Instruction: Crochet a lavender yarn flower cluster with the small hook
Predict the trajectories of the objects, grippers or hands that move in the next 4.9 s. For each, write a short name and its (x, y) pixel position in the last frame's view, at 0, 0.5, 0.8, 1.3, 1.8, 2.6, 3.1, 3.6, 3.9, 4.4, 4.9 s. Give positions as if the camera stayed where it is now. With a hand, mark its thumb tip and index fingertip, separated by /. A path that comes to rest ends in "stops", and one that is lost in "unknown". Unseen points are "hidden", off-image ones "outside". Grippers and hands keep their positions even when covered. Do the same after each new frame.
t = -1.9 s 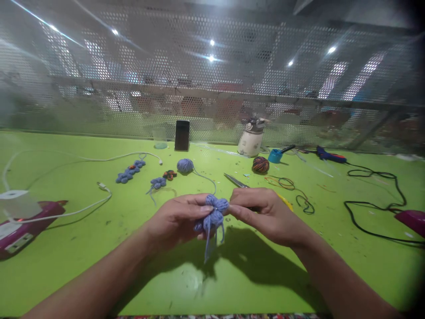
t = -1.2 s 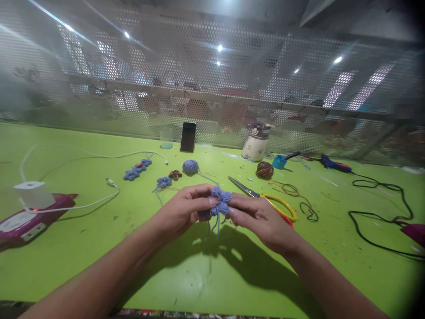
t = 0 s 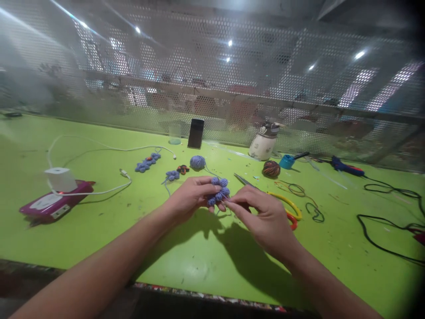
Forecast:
lavender crocheted flower cluster: (219, 191) (223, 199) (224, 195) (223, 197) (222, 199) (222, 200) (219, 197) (214, 202) (216, 205) (216, 194) (223, 195)
green-handled crochet hook: hidden hidden hidden hidden hidden (232, 222) (238, 202) (244, 207) (248, 209) (251, 223) (249, 197)
left hand: (225, 189)/(225, 192) (229, 198)/(229, 203) (230, 196)/(230, 197) (229, 196)/(229, 198) (232, 200)/(229, 204) (224, 201)/(225, 200) (222, 199)/(219, 198) (216, 200)/(212, 201) (217, 203)/(217, 202) (219, 195)/(219, 193) (226, 195)/(226, 196)
right hand: (227, 204)/(225, 209) (223, 181)/(223, 189) (233, 179)/(239, 187) (228, 174)/(233, 182) (229, 191)/(231, 203) (230, 199)/(231, 208) (240, 195)/(244, 206) (247, 203)/(251, 211) (251, 207)/(255, 214) (259, 218)/(253, 223) (230, 203)/(235, 207)

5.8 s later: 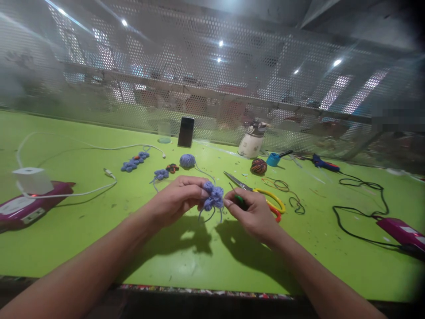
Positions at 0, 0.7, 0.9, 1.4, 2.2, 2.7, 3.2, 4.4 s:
lavender crocheted flower cluster: (213, 197) (221, 204) (223, 213) (212, 210) (209, 207) (225, 194) (219, 203) (228, 215)
green-handled crochet hook: (239, 200) (233, 196) (229, 197) (229, 204) (230, 206) (246, 212) (237, 196) (247, 193)
left hand: (211, 196)/(214, 200) (219, 205)/(224, 203) (222, 214)/(226, 213) (221, 205)/(215, 210) (207, 193)/(211, 205) (227, 204)/(225, 208) (225, 208)/(220, 215) (223, 215)/(224, 227)
right hand: (224, 202)/(227, 210) (215, 204)/(222, 208) (213, 202)/(219, 206) (220, 212)/(222, 216) (214, 212)/(216, 211) (227, 208)/(228, 205) (220, 201)/(221, 201) (225, 193)/(228, 198)

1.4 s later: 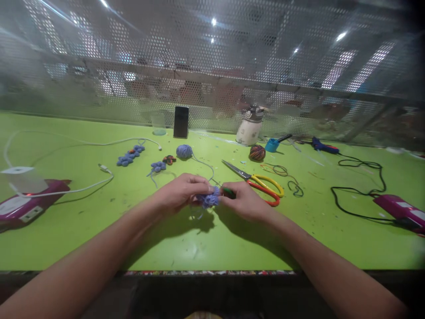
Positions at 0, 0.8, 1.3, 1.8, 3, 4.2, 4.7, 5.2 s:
lavender crocheted flower cluster: (210, 198) (206, 195) (222, 181) (216, 190) (225, 202) (221, 194) (216, 184) (215, 185)
green-handled crochet hook: (227, 191) (227, 193) (243, 198) (234, 182) (244, 179) (237, 186) stops
left hand: (218, 192)/(213, 198) (204, 181)/(208, 193) (223, 190)/(222, 195) (222, 194)/(218, 202) (221, 202)/(222, 213) (219, 198)/(220, 202) (216, 187)/(214, 184) (218, 180)/(213, 187)
right hand: (219, 200)/(221, 204) (212, 200)/(214, 199) (225, 195)/(225, 192) (217, 188)/(219, 188) (221, 180)/(225, 185) (222, 178)/(230, 197) (221, 188)/(225, 195) (220, 187)/(224, 193)

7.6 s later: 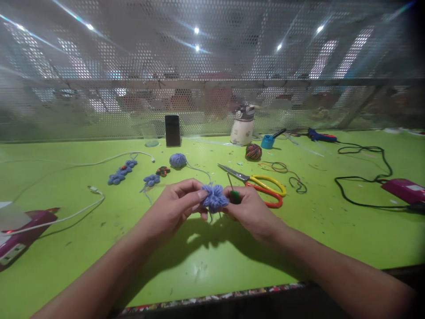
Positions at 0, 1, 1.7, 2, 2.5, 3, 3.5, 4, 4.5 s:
green-handled crochet hook: (234, 196) (247, 188) (239, 190) (237, 191) (231, 188) (229, 183) (228, 194) (230, 196) (232, 199)
left hand: (210, 193)/(209, 198) (218, 201)/(218, 209) (216, 199)/(214, 204) (222, 208)/(216, 208) (218, 202)/(215, 200) (212, 194)/(210, 195) (209, 193)/(210, 193) (213, 199)/(211, 197) (214, 199)/(213, 199)
right hand: (208, 205)/(222, 208) (220, 198)/(226, 201) (218, 198)/(221, 205) (217, 198)/(222, 205) (219, 192)/(226, 201) (225, 179)/(223, 195) (223, 195)/(220, 207) (226, 198)/(218, 201) (223, 203)/(213, 209)

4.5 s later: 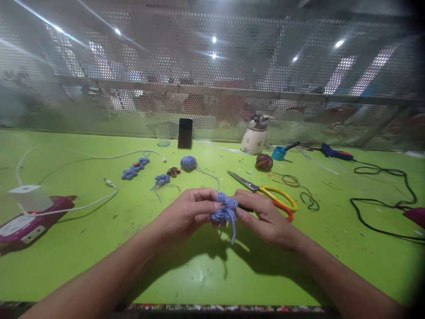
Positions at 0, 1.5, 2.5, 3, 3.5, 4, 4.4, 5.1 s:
lavender crocheted flower cluster: (224, 209) (225, 207) (224, 204) (218, 205) (214, 210) (216, 212) (215, 213) (219, 207)
green-handled crochet hook: (244, 208) (238, 222) (235, 216) (233, 213) (244, 206) (248, 203) (251, 212) (250, 211)
left hand: (228, 206)/(226, 206) (228, 208)/(233, 208) (227, 202)/(229, 204) (221, 204)/(223, 202) (215, 205)/(217, 202) (218, 207)/(220, 202) (218, 205)/(217, 204) (217, 203)/(217, 199)
right hand: (235, 211)/(224, 215) (220, 190)/(224, 198) (234, 191)/(238, 201) (234, 201)/(237, 212) (244, 208)/(247, 215) (248, 208)/(245, 207) (252, 214)/(231, 198) (245, 200)/(239, 216)

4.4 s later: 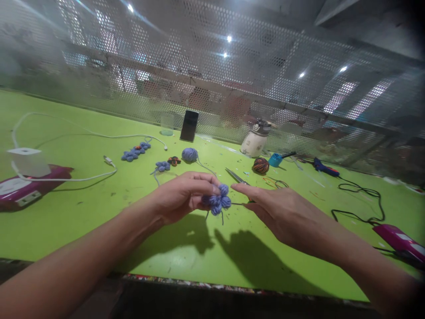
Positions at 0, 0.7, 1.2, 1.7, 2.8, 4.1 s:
green-handled crochet hook: (248, 205) (248, 203) (237, 205) hidden hidden hidden
left hand: (222, 193)/(220, 192) (221, 191)/(220, 188) (217, 195)/(218, 194) (223, 200)/(222, 200) (221, 200)/(220, 199) (222, 206)/(225, 195)
right hand: (249, 207)/(232, 190) (245, 193)/(237, 208) (231, 203)/(228, 204) (226, 202)/(229, 209) (223, 214)/(218, 216) (228, 197)/(226, 199)

